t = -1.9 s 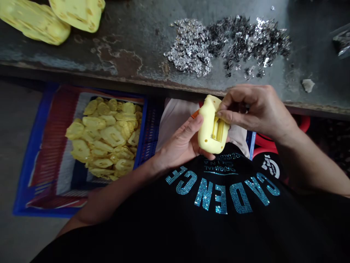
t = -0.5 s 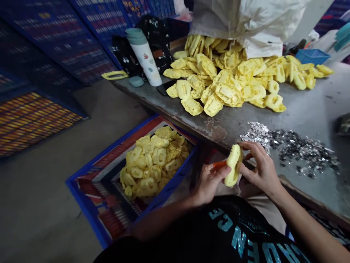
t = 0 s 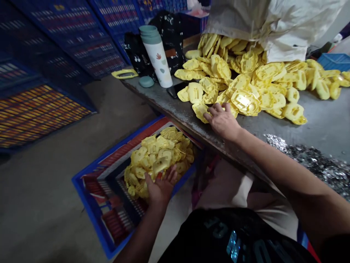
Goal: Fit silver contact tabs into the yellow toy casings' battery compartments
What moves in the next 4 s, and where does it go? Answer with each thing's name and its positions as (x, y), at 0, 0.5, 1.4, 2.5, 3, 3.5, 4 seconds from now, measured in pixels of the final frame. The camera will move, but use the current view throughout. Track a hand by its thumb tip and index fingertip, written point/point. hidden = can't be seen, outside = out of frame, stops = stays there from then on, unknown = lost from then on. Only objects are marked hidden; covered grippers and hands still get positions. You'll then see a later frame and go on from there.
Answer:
yellow toy casing: (201, 112) (206, 158) (294, 231) (302, 244) (307, 244) (304, 231) (287, 227)
silver contact tab: hidden hidden (325, 214) (315, 221) hidden hidden hidden
left hand: (155, 166)/(164, 164) (213, 157)/(211, 145) (294, 204)/(299, 212) (316, 220)/(309, 220) (312, 235)/(301, 210) (300, 247)/(293, 217) unknown
right hand: (211, 118)/(206, 120) (214, 184)/(215, 171) (328, 220)/(325, 218) (316, 230)/(314, 225) (310, 231)/(307, 218) (302, 225)/(307, 218) (292, 212)/(281, 204)

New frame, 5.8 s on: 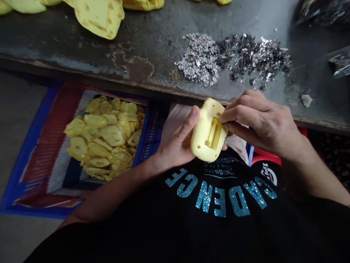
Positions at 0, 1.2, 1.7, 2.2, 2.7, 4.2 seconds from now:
yellow toy casing: (209, 130) (219, 123) (220, 124) (184, 108) (194, 113) (206, 133)
silver contact tab: hidden hidden hidden (213, 83) (219, 85) (214, 123)
left hand: (200, 104)/(215, 111) (220, 139)/(219, 115) (218, 128)/(216, 114) (173, 94)/(187, 95) (185, 95)/(199, 97) (199, 114)/(218, 112)
right hand: (222, 125)/(220, 125) (217, 126)/(224, 102) (221, 124)/(227, 103) (217, 84)/(212, 85) (221, 88)/(217, 91) (216, 120)/(218, 113)

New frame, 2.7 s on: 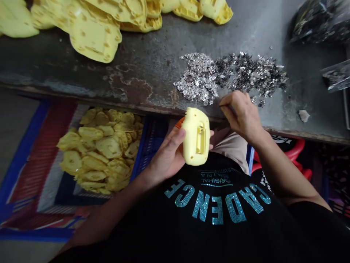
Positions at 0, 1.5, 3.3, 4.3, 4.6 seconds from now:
yellow toy casing: (196, 137) (208, 161) hidden hidden hidden
yellow toy casing: hidden hidden outside (204, 143) (199, 138)
silver contact tab: (219, 104) (216, 152) hidden hidden hidden
left hand: (187, 124)/(199, 116) (203, 149)/(220, 134) (101, 139)/(105, 132) (205, 126)/(215, 136) (193, 113)/(213, 131)
right hand: (221, 107)/(217, 109) (219, 150)/(221, 142) (121, 24)/outside (252, 120)/(246, 108) (257, 108)/(254, 106)

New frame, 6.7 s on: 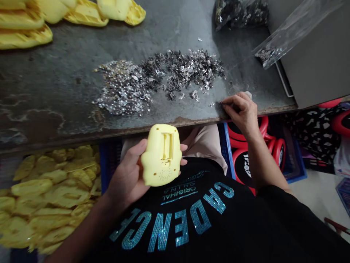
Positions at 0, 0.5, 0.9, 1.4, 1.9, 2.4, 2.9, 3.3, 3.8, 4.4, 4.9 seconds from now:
yellow toy casing: (162, 155) (169, 163) (167, 164) (168, 159) (158, 154) (161, 158) (159, 172) (161, 174) (166, 169) (160, 173) (163, 173)
silver contact tab: (220, 102) (172, 146) (169, 152) hidden hidden hidden hidden hidden hidden hidden hidden
silver contact tab: (211, 104) hidden hidden hidden (191, 114) (187, 114) (167, 139) (169, 144) (173, 143) (170, 145) hidden
left hand: (149, 136)/(175, 135) (153, 143)/(187, 139) (146, 144)/(180, 137) (155, 151)/(172, 134) (139, 139)/(167, 134) (143, 140)/(175, 136) (135, 150)/(177, 143) (139, 151)/(181, 153) (142, 150)/(182, 144) (143, 151)/(179, 148) (144, 153)/(183, 143)
right hand: (226, 107)/(222, 106) (180, 145)/(180, 150) (173, 150)/(172, 151) (174, 151)/(178, 153) (195, 115)/(193, 119) (188, 116)/(188, 117) (171, 149)/(164, 147) (172, 153)/(163, 152) (177, 150)/(167, 152) (177, 147)/(161, 149) (175, 146)/(160, 151)

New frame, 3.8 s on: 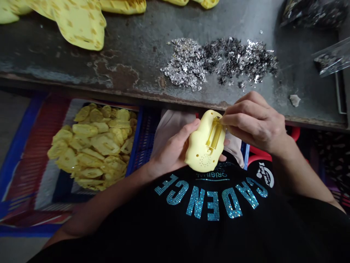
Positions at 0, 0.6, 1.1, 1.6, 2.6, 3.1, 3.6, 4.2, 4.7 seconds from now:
yellow toy casing: (206, 141) (204, 141) (205, 142) (206, 144) (210, 141) (212, 140) (181, 140) (159, 110) (181, 122)
silver contact tab: hidden hidden hidden hidden hidden hidden hidden (201, 87) (197, 105)
left hand: (196, 117)/(223, 125) (197, 118)/(221, 126) (198, 119)/(224, 123) (199, 123)/(219, 121) (208, 143)/(210, 111) (208, 149)/(213, 127) (176, 154)/(172, 108) (150, 111)/(165, 95) (165, 109)/(190, 112)
right hand: (224, 126)/(216, 124) (225, 123)/(215, 119) (224, 121)/(214, 120) (221, 129)/(209, 128) (216, 127)/(216, 118) (216, 127)/(218, 115) (186, 128)/(184, 126) (203, 86)/(200, 88) (198, 103)/(201, 108)

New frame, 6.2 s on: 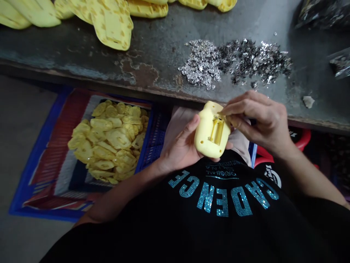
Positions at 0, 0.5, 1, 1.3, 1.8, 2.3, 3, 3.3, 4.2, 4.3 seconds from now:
yellow toy casing: (212, 130) (220, 130) (217, 127) (219, 120) (218, 123) (203, 111) (206, 117) (211, 124) (212, 125) (214, 125)
silver contact tab: hidden hidden hidden hidden hidden (235, 83) (233, 98) (219, 109) (218, 116) hidden
left hand: (205, 113)/(226, 118) (214, 119)/(222, 111) (212, 127)/(212, 123) (216, 119)/(210, 123) (215, 118)/(214, 106) (201, 102)/(203, 102) (202, 102)/(206, 100) (204, 102)/(218, 113) (204, 111)/(216, 109) (211, 119)/(212, 105)
right hand: (226, 117)/(221, 119) (229, 125)/(225, 109) (222, 124)/(224, 104) (223, 118)/(225, 98) (225, 111)/(225, 96) (236, 84)/(236, 88) (233, 99)/(232, 101) (221, 117)/(220, 115) (224, 119)/(222, 110) (219, 123)/(218, 102)

